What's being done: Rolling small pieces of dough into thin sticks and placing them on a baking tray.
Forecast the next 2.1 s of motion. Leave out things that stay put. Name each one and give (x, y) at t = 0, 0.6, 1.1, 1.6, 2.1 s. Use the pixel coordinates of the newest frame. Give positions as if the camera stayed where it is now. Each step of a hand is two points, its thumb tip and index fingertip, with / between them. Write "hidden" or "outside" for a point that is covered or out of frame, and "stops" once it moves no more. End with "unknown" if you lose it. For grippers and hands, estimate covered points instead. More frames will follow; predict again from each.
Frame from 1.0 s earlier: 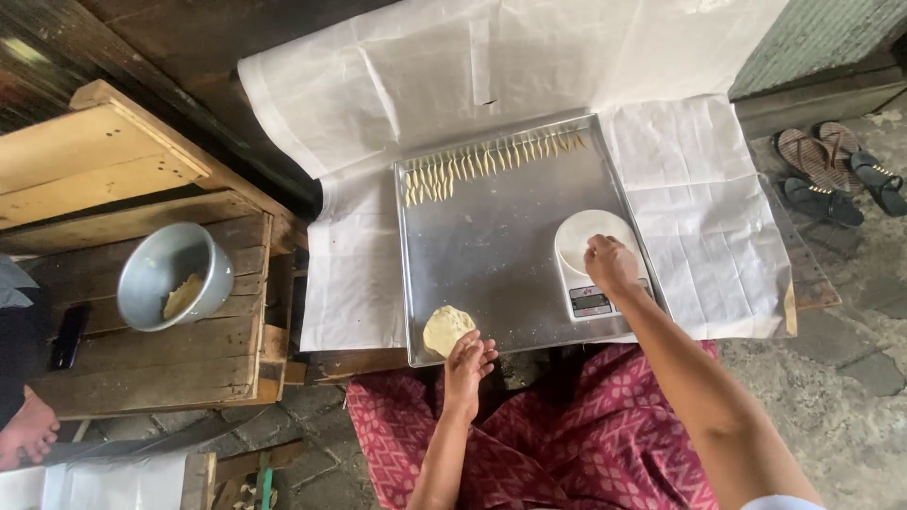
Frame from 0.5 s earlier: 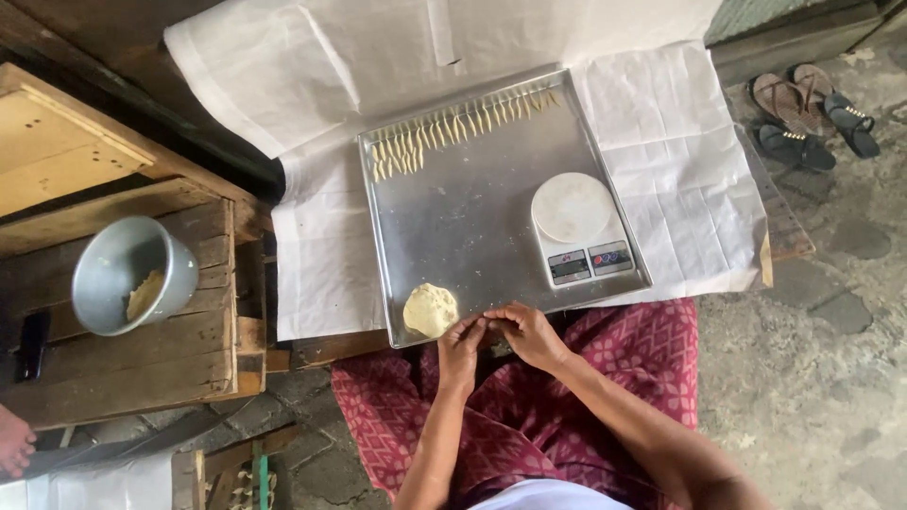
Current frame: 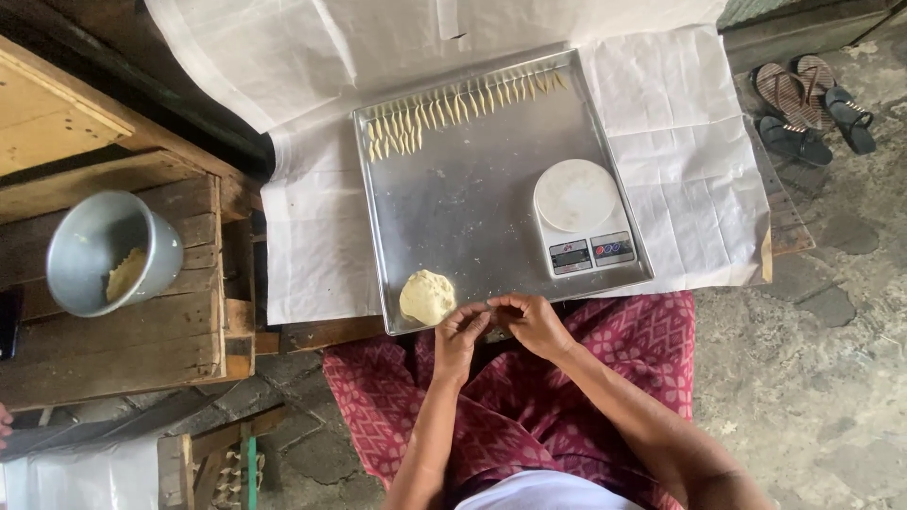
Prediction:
left hand: (487, 310)/(485, 307) (479, 311)/(477, 305) (475, 302)/(478, 302) (480, 302)/(483, 267) (441, 290)/(446, 253)
right hand: (501, 316)/(489, 309) (491, 313)/(487, 313) (497, 309)/(492, 309) (485, 265)/(486, 241) (442, 303)/(457, 256)

